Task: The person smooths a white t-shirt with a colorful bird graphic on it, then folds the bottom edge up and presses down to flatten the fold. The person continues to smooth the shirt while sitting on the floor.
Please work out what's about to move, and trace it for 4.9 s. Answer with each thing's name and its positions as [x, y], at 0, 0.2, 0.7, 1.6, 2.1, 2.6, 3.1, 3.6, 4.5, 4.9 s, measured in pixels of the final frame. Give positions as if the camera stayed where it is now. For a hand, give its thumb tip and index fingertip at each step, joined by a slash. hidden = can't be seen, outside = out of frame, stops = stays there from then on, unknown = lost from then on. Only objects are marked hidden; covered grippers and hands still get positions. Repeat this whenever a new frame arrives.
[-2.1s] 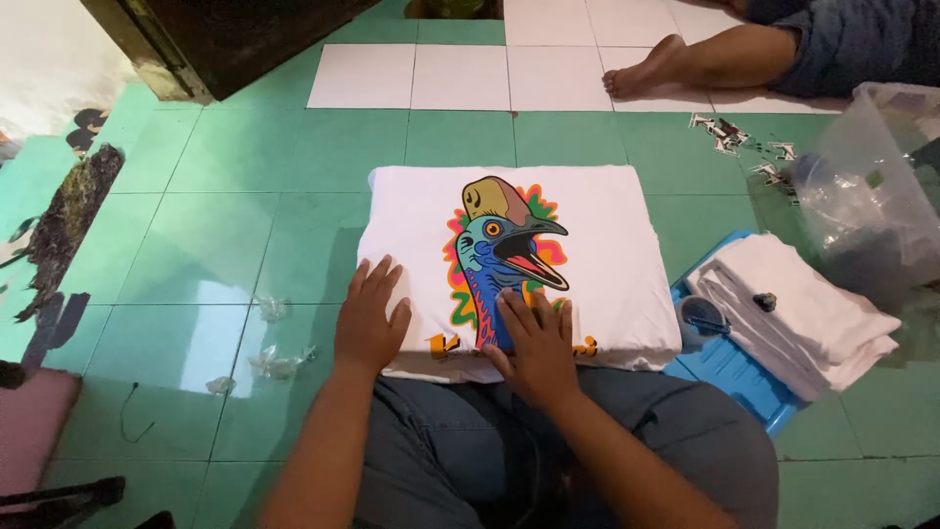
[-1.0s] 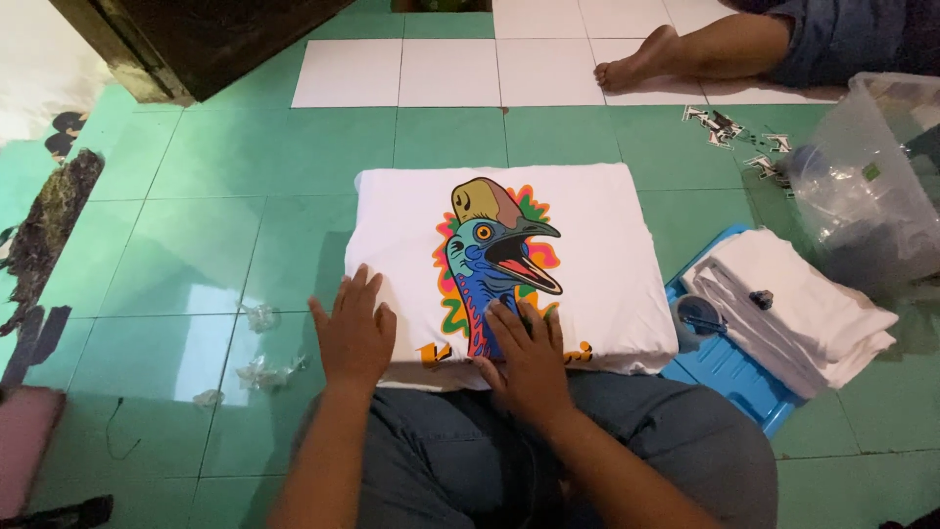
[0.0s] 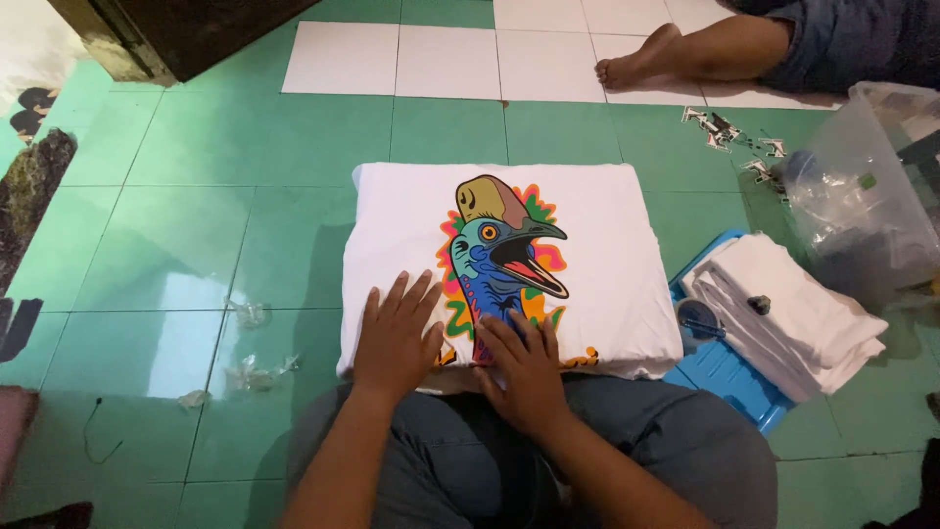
right hand: [475, 367]/[476, 326] [479, 365]/[484, 321] [464, 379]/[467, 330] [435, 390]/[446, 327] [438, 393]/[451, 330] [457, 392]/[463, 332] [463, 392]/[467, 337] [474, 383]/[480, 328] [508, 360]/[529, 311] [503, 365]/[519, 319]

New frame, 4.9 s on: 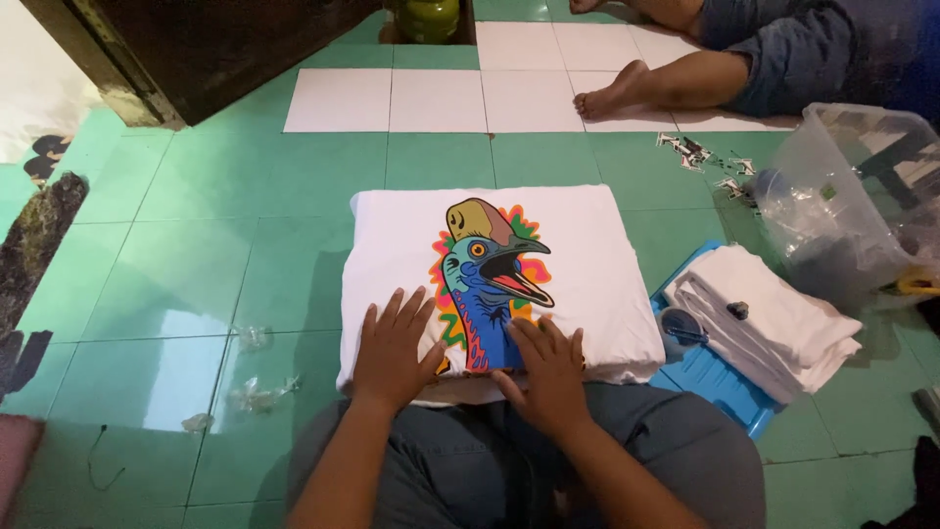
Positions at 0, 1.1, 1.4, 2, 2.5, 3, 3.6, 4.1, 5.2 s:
right hand: [495, 372]/[509, 328] [516, 375]/[518, 327] [538, 354]/[551, 306] [543, 347]/[560, 301] [530, 361]/[542, 318] [536, 354]/[545, 315] [555, 343]/[551, 324] [536, 325]/[534, 317] [541, 355]/[534, 338]

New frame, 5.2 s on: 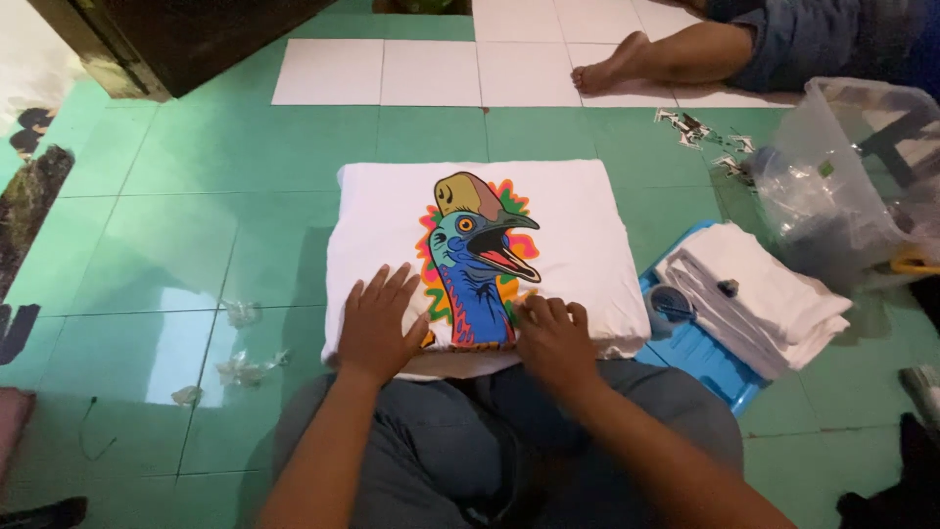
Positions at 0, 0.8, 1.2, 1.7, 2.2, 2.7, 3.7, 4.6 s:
small wad of clear tape: hidden [537, 287] [530, 290] [522, 294] [537, 276] [499, 289] hidden hidden
left hand: [426, 314]/[418, 280] [424, 318]/[416, 282] [423, 318]/[416, 281] [423, 318]/[415, 283] [423, 317]/[415, 283] [480, 311]/[486, 277] [502, 335]/[493, 265] [493, 324]/[475, 259]
right hand: [525, 331]/[518, 315] [540, 297]/[537, 291] [520, 334]/[520, 309] [528, 299]/[521, 296] [545, 283]/[543, 275] [507, 300]/[503, 283] [505, 308]/[507, 309] [495, 300]/[495, 299]

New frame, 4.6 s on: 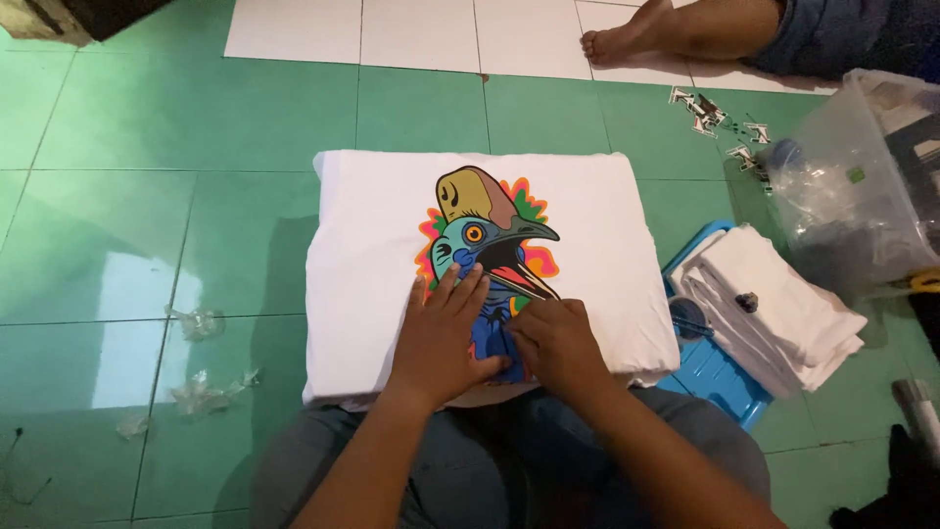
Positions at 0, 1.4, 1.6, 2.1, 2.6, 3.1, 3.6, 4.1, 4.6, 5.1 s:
small wad of clear tape: hidden hidden [560, 297] [515, 306] [538, 294] [511, 303] hidden hidden hidden hidden
left hand: [509, 360]/[487, 280] [513, 364]/[488, 281] [515, 362]/[487, 281] [492, 394]/[491, 340] [482, 348]/[467, 339] [491, 367]/[457, 280] [491, 366]/[457, 281] [487, 364]/[457, 281] [481, 363]/[459, 280] [475, 361]/[460, 278]
right hand: [511, 331]/[511, 328] [521, 325]/[520, 324] [561, 295]/[559, 290] [523, 308]/[520, 308] [545, 294]/[545, 292] [505, 313]/[506, 310] [493, 314]/[492, 315] [495, 320]/[497, 316] [482, 320]/[483, 318] [472, 323]/[475, 320]

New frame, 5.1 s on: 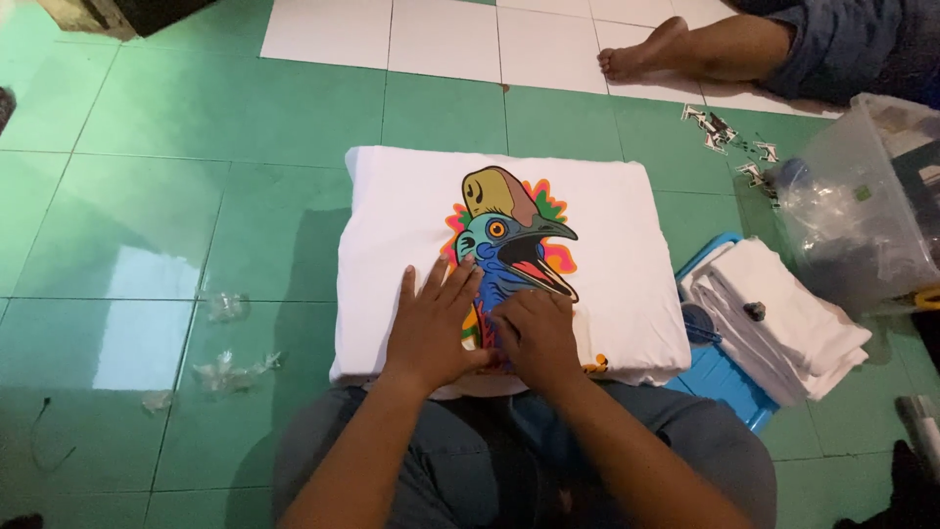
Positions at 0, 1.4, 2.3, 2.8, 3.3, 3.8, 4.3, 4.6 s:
left hand: [493, 350]/[481, 271] [508, 360]/[481, 275] [511, 359]/[480, 274] [513, 358]/[482, 277] [574, 454]/[564, 416] [556, 366]/[548, 288] stops
right hand: [491, 314]/[494, 312] [521, 315]/[523, 310] [525, 317]/[531, 316] [582, 305]/[581, 303] [582, 305]/[579, 302] [587, 312]/[588, 305] [557, 337]/[559, 333] [550, 351]/[549, 348]

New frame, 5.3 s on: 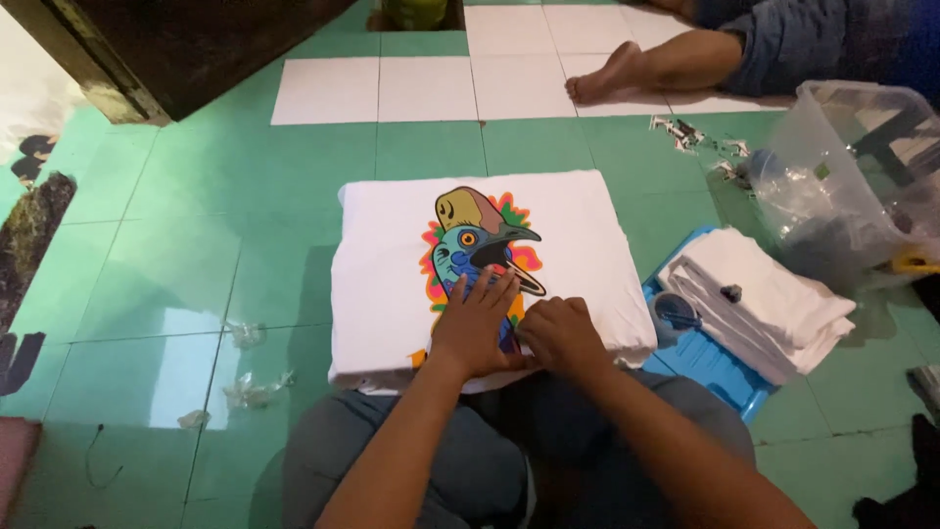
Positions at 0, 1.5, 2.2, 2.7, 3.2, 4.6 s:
left hand: [525, 364]/[516, 285] [512, 322]/[493, 276] [487, 345]/[462, 292] [493, 354]/[461, 292] stops
right hand: [516, 344]/[525, 329] [527, 322]/[528, 318] [516, 338]/[517, 334] [511, 338]/[511, 333] [506, 334]/[510, 329] [501, 298]/[500, 298]

